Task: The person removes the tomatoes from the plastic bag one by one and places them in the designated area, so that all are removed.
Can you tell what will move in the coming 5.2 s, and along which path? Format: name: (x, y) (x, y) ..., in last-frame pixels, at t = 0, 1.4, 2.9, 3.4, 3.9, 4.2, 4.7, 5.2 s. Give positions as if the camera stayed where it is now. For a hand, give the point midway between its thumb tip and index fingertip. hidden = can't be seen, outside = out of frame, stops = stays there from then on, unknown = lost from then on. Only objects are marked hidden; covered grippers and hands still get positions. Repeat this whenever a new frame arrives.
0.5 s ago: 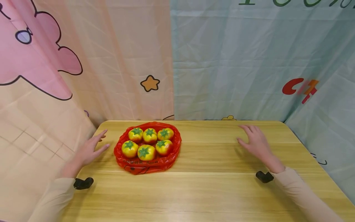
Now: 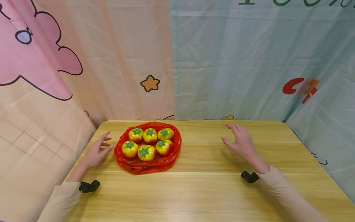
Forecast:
left hand: (109, 139) (118, 141) (118, 144) stops
right hand: (224, 133) (182, 138) (163, 146) (163, 147) (163, 148) (163, 148) (163, 148) (167, 145)

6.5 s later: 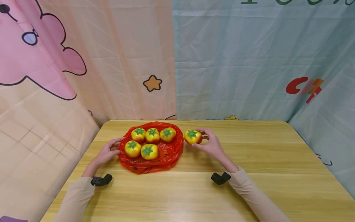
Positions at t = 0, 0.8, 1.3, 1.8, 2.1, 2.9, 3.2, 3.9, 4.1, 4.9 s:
right hand: (193, 138) (196, 134) (195, 134) (197, 135) (198, 134) (200, 133) (196, 132) (179, 132) (175, 132) (168, 131)

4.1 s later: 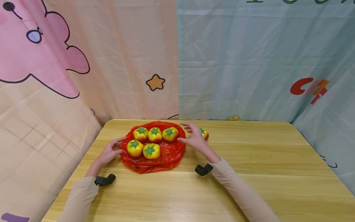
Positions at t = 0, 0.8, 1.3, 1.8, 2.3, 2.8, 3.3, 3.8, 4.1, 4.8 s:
yellow-red tomato: (170, 134) (170, 134) (170, 134) (170, 135) (170, 136) (171, 135) (175, 135) (182, 137) (190, 135) (209, 134)
right hand: (178, 131) (171, 131) (170, 133) (169, 135) (169, 136) (170, 135) (173, 137) (181, 138) (190, 137) (210, 135)

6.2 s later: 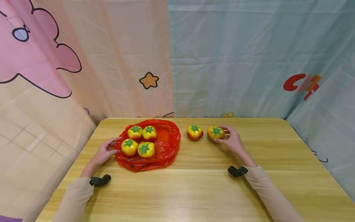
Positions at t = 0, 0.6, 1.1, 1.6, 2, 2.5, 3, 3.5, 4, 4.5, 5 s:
right hand: (217, 133) (213, 133) (213, 132) (214, 129) (203, 128) (186, 134) (171, 138) (157, 143) (149, 147) (146, 148) (145, 150)

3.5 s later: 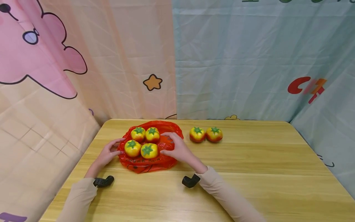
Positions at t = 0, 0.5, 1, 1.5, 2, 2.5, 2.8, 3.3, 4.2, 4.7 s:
yellow-red tomato: (149, 151) (149, 151) (149, 151) (149, 151) (149, 151) (150, 151) (152, 150) (155, 146) (169, 142) (177, 141)
right hand: (159, 144) (152, 148) (149, 149) (147, 151) (148, 151) (149, 151) (150, 151) (154, 147) (169, 143) (177, 142)

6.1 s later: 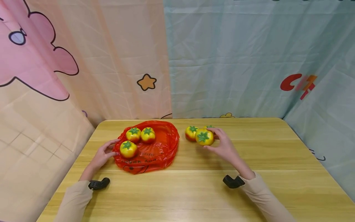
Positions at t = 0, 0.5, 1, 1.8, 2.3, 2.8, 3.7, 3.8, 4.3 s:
yellow-red tomato: (205, 138) (216, 137) (225, 138) (230, 138) (229, 137) (227, 135) stops
right hand: (205, 139) (216, 138) (225, 139) (231, 138) (231, 136) stops

